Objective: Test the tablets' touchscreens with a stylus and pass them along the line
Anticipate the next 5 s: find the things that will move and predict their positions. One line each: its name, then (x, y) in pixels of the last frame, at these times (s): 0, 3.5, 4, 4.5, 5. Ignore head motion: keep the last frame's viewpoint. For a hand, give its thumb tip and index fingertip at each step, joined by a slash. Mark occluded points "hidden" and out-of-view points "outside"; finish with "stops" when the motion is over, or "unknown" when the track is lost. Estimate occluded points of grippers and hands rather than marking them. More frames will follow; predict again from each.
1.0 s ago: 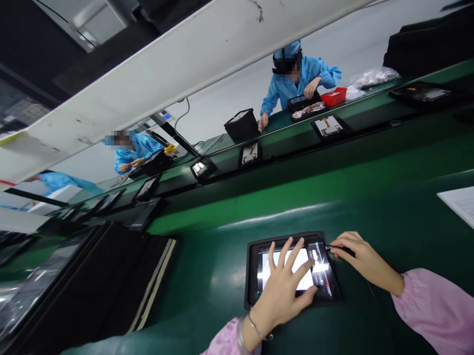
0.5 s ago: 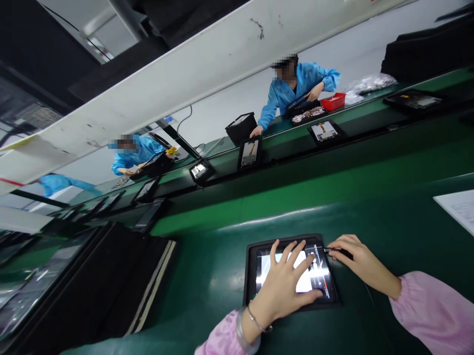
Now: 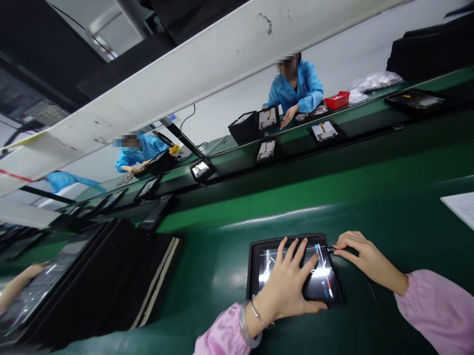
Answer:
tablet in black foam tray: (156, 213) (193, 205) (245, 227) (275, 284) (277, 283)
black stylus with metal tip: (339, 248) hidden hidden (334, 257) (324, 257)
left hand: (328, 313)/(320, 255) (212, 215)/(207, 213) (249, 266)/(256, 255) (234, 294)/(238, 283) (242, 282)/(242, 265)

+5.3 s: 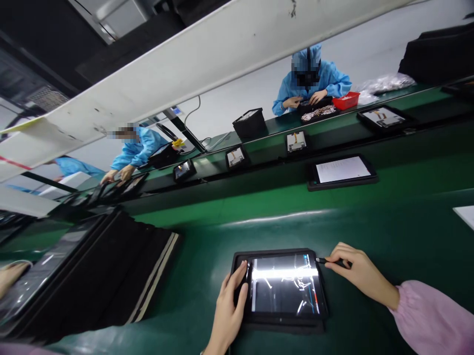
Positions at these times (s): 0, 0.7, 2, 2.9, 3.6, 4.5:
tablet in black foam tray: (279, 288) (290, 288) (302, 283) stops
black stylus with metal tip: (329, 261) (341, 266) (354, 261) stops
left hand: (244, 284)/(246, 265) (258, 289)/(256, 265) (330, 315)/(326, 309) (335, 331)/(330, 309) (331, 318)/(327, 267) (358, 335)/(347, 260)
right hand: (326, 262)/(329, 269) (336, 267)/(347, 279) (351, 261)/(348, 264) (353, 260)/(349, 264) (351, 257)/(346, 263) (351, 257)/(347, 261)

